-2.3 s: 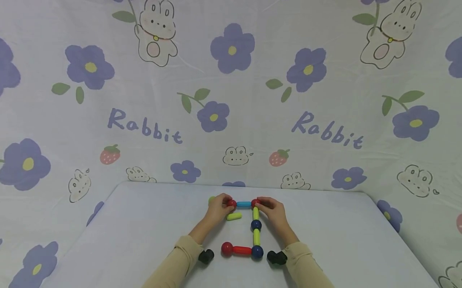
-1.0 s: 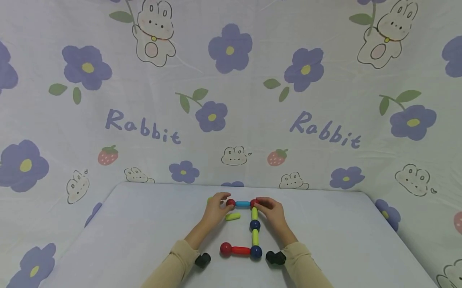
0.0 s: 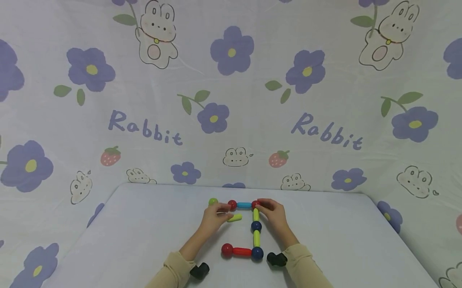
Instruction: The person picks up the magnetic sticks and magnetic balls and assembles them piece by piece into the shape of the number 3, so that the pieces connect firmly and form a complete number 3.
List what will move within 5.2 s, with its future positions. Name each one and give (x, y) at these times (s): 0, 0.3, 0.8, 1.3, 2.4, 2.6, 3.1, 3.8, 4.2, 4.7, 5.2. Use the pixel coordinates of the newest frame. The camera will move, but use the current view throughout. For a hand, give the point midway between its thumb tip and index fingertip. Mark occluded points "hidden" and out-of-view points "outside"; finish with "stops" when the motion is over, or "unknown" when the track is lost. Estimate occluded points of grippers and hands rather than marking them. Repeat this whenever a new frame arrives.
yellow-green magnetic stick: (235, 218) (234, 218) (235, 218) (234, 218) (239, 224) (240, 225) (243, 227) stops
left hand: (235, 205) (235, 208) (235, 211) (236, 212) (239, 216) (241, 217) (244, 218) (244, 212) (236, 199) (222, 195) (219, 195)

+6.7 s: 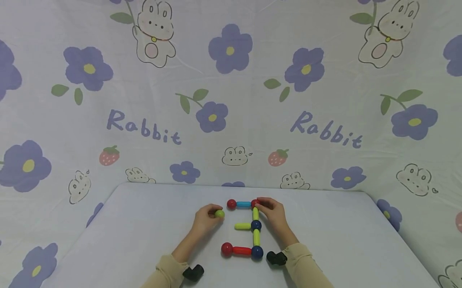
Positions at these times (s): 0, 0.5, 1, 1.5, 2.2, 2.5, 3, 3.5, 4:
green magnetic ball: (219, 214) (224, 220) (228, 224) stops
left hand: (227, 207) (231, 212) (236, 217) (239, 219) (240, 220) (241, 220) (241, 218) stops

